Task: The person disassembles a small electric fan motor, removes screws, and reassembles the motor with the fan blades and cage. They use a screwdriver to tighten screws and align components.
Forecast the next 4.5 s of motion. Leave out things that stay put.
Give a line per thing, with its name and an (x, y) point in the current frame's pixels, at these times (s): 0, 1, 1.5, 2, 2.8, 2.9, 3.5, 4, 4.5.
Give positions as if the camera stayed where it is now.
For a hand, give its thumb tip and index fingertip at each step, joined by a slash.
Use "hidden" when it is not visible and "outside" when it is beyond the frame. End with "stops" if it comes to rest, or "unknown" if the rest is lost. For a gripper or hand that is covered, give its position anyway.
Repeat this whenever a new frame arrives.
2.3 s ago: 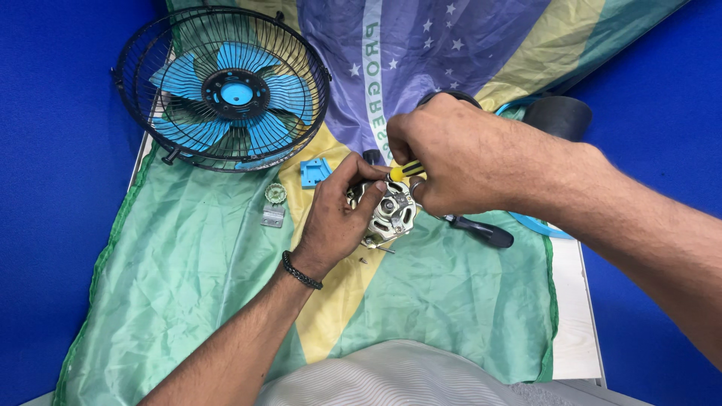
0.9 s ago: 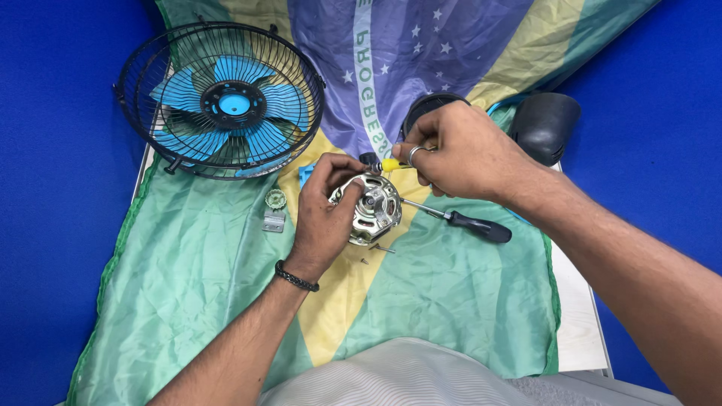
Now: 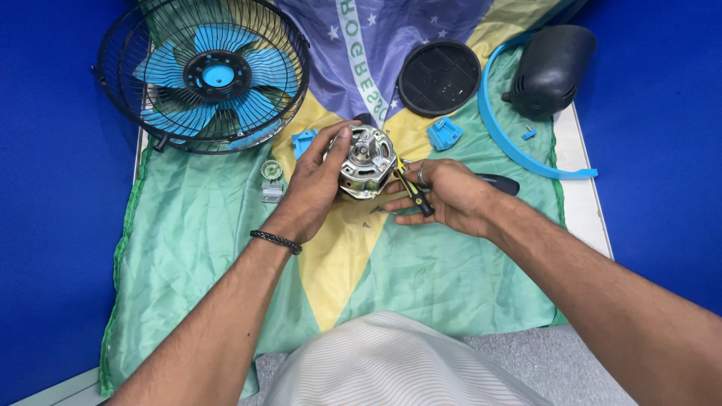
metal fan motor: (364, 161) (316, 175) (344, 173) (351, 175) (342, 169) (339, 170) (325, 170) (311, 178) (345, 170)
yellow and black screwdriver: (413, 189) (424, 180) (423, 191) stops
black wire fan guard with open hub: (205, 70) (205, 70) (205, 70) (205, 70) (205, 70) (205, 70) (205, 70) (208, 70) (273, 88)
left hand: (344, 135)/(360, 130) (305, 130)/(323, 157) (307, 142)/(373, 153) (315, 166)/(379, 202) (331, 166)/(330, 162) (330, 167)/(325, 162) (302, 154)/(314, 154) (286, 155)/(303, 160) (313, 155)/(337, 152)
right hand: (412, 173)/(393, 178) (439, 193)/(439, 179) (362, 224)/(381, 130) (343, 204)/(367, 137) (326, 205)/(359, 134) (328, 204)/(361, 132) (341, 97)/(329, 94) (282, 86)/(274, 99) (415, 102)/(404, 102)

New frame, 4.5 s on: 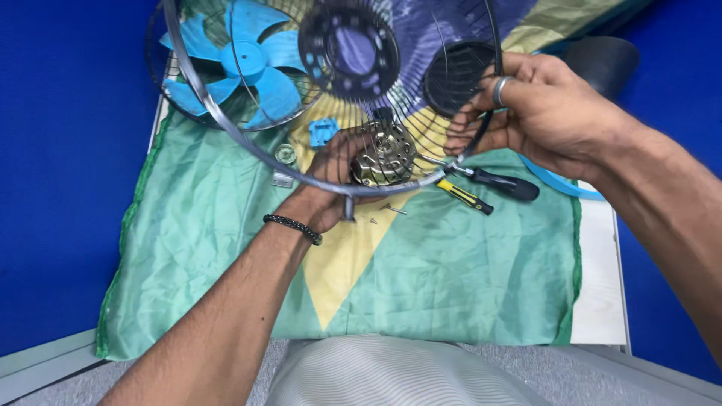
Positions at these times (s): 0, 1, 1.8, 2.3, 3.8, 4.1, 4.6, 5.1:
metal fan motor: (382, 156) (398, 154) stops
black wire fan guard with open hub: (342, 56) (400, 147) stops
left hand: (353, 135)/(376, 136) (369, 132)/(399, 134) (322, 113)/(391, 115) (312, 106)/(394, 108) (315, 111)/(384, 112) (316, 112)/(385, 112) (314, 112)/(387, 113) (344, 124)/(387, 121)
right hand: (481, 92)/(468, 91) (509, 177)/(495, 171) (516, 173)/(503, 170) (519, 171)/(501, 168) (515, 169)/(503, 167) (517, 168)/(503, 166) (515, 169)/(501, 165) (519, 159)/(515, 158)

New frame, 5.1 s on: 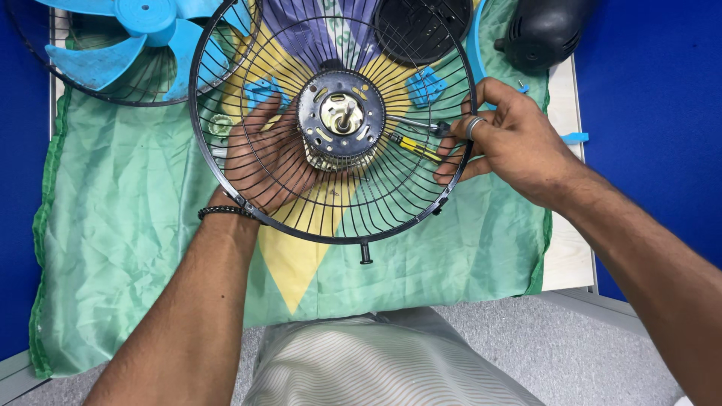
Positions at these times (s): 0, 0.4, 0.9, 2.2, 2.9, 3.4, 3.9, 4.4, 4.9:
black wire fan guard with open hub: (337, 113) (338, 119) (338, 123) (338, 125) (335, 123) (333, 122) (334, 120) (334, 127) (330, 120)
left hand: (276, 98)/(325, 90) (309, 124)/(321, 94) (312, 122)/(324, 98) (305, 121)/(323, 106) stops
right hand: (462, 118)/(459, 118) (462, 113)/(461, 114) (466, 112)/(461, 110) (464, 110)/(461, 108) (460, 113)/(457, 112) (458, 111)/(460, 125) (472, 141)/(459, 155) (430, 143)/(415, 131) (429, 139)/(426, 124)

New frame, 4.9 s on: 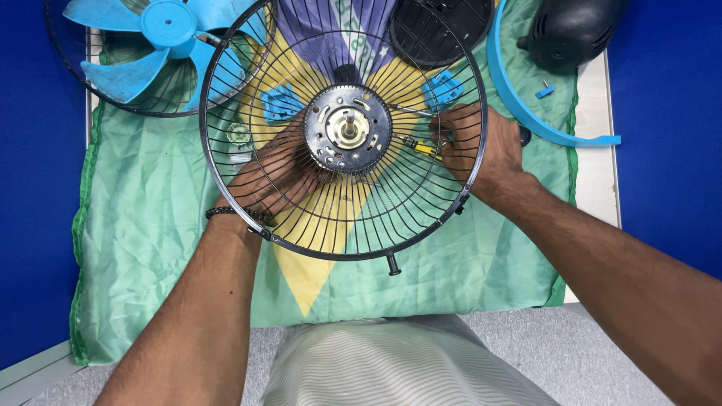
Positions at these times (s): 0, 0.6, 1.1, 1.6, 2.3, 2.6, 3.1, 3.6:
right hand: (444, 143)/(440, 129) (443, 153)/(437, 129) (442, 147)/(436, 132) (469, 152)/(458, 133) (449, 144)/(451, 137) (443, 148)/(448, 134) (451, 146)/(452, 124) (460, 142)/(460, 130)

